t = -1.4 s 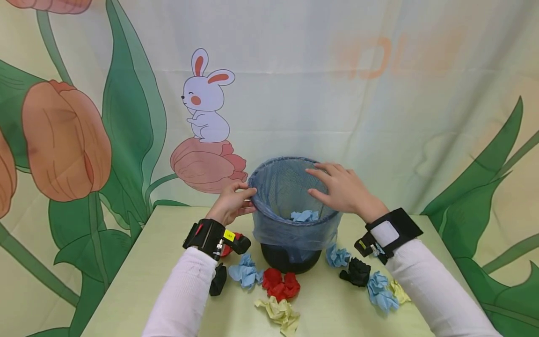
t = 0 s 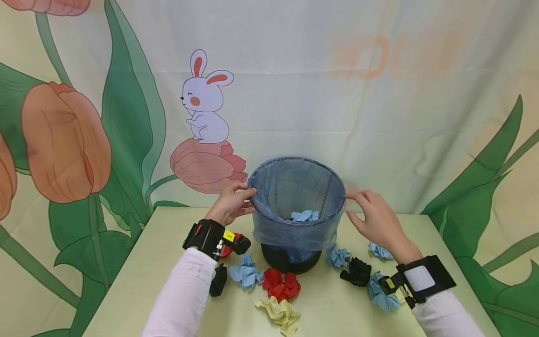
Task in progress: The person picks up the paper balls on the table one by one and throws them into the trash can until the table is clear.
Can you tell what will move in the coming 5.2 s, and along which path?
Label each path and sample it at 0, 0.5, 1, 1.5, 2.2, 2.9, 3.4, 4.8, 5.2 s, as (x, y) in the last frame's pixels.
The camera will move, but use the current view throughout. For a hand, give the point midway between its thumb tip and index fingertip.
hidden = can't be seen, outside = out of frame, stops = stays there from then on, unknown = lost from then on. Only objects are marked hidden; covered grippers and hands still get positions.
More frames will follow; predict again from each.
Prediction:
crumpled light blue paper ball: (382, 294) (382, 294) (382, 294) (382, 294) (377, 288) (375, 289) (375, 289) (375, 263) (369, 252)
right hand: (333, 201) (343, 222) (346, 252) (355, 268) (354, 275) (354, 274) (356, 276) (355, 252) (348, 242)

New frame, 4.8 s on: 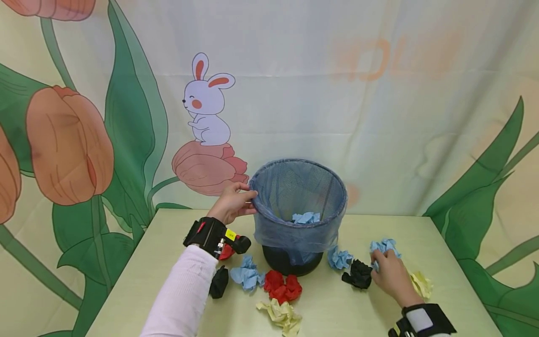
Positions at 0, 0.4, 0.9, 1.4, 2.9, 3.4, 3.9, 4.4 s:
crumpled light blue paper ball: (376, 265) (370, 254) (365, 238) (362, 217) (349, 178) (335, 173) (323, 174) (311, 178)
right hand: (356, 254) (349, 244) (346, 229) (342, 211) (331, 176) (319, 173) (306, 175) (296, 179)

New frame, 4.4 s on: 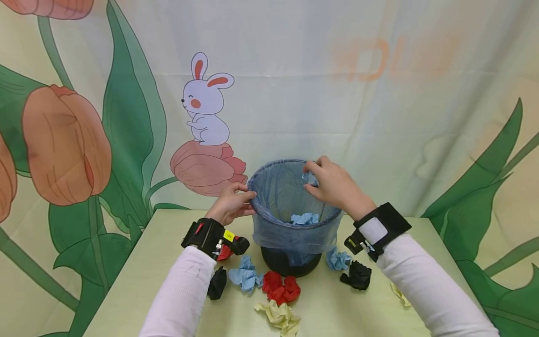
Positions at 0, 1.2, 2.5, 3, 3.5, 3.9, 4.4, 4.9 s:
right hand: (295, 179) (295, 174) (334, 182) (344, 198) (341, 216) (336, 229) (333, 245) (334, 257)

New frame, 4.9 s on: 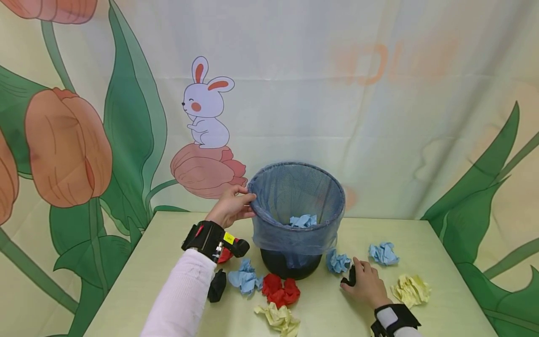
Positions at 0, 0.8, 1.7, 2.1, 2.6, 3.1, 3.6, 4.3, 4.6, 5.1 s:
crumpled black paper ball: (351, 277) (352, 281) (353, 283) (354, 283) (356, 272) (355, 259) (355, 242) (351, 215) (352, 211) (353, 201)
right hand: (334, 260) (335, 269) (338, 273) (339, 272) (339, 262) (339, 251) (339, 234) (336, 210) (337, 207) (338, 197)

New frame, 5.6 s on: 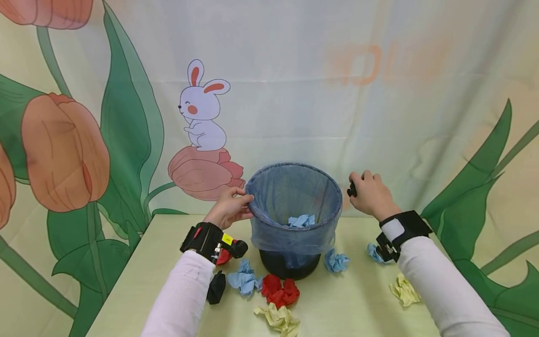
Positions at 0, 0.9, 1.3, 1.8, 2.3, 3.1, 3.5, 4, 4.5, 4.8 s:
crumpled black paper ball: (353, 189) (332, 177) (320, 179) (313, 183) (311, 194) (310, 222) stops
right hand: (337, 186) (316, 174) (305, 177) (298, 181) (295, 181) (302, 181) (316, 179) (332, 184) (330, 205) (326, 218)

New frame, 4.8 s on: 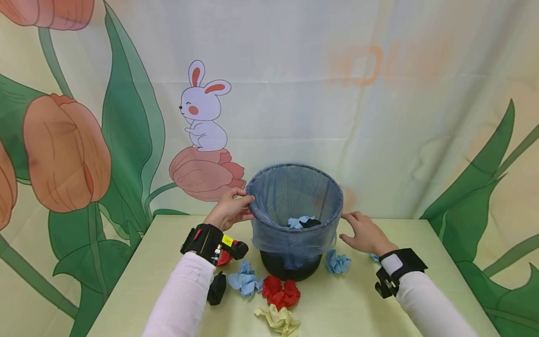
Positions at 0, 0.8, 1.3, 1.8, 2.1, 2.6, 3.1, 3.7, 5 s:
crumpled light blue paper ball: (338, 263) (334, 261) (335, 273) (336, 277) (337, 280) (336, 281) (337, 276) (341, 258) (351, 221)
right hand: (327, 219) (318, 248) (316, 260) (319, 265) (321, 267) (322, 268) (323, 263) (326, 247) (335, 214)

